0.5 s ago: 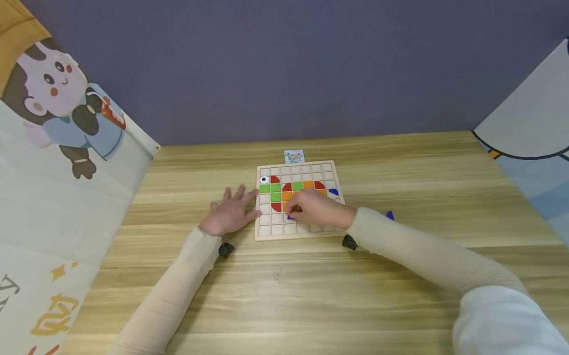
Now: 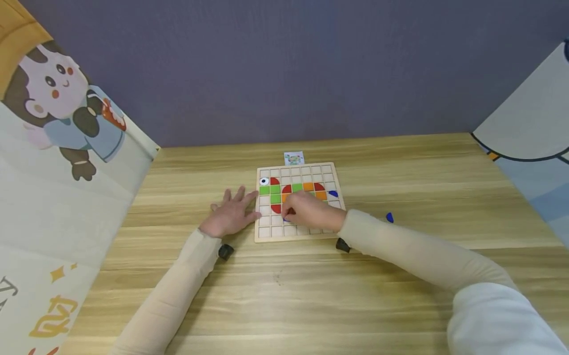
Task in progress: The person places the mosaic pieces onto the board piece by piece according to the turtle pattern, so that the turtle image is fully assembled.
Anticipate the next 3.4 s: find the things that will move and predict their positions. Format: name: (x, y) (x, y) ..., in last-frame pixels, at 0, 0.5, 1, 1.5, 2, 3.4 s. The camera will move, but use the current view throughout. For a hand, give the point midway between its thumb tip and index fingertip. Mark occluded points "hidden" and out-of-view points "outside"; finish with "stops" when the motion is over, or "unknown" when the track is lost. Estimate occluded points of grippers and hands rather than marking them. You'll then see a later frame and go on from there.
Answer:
blue semicircle mosaic piece: (389, 217) (389, 217) (389, 217) (400, 221) (386, 221) (325, 220)
right hand: (285, 221) (293, 222) (373, 225) (403, 225) (389, 225) (328, 223)

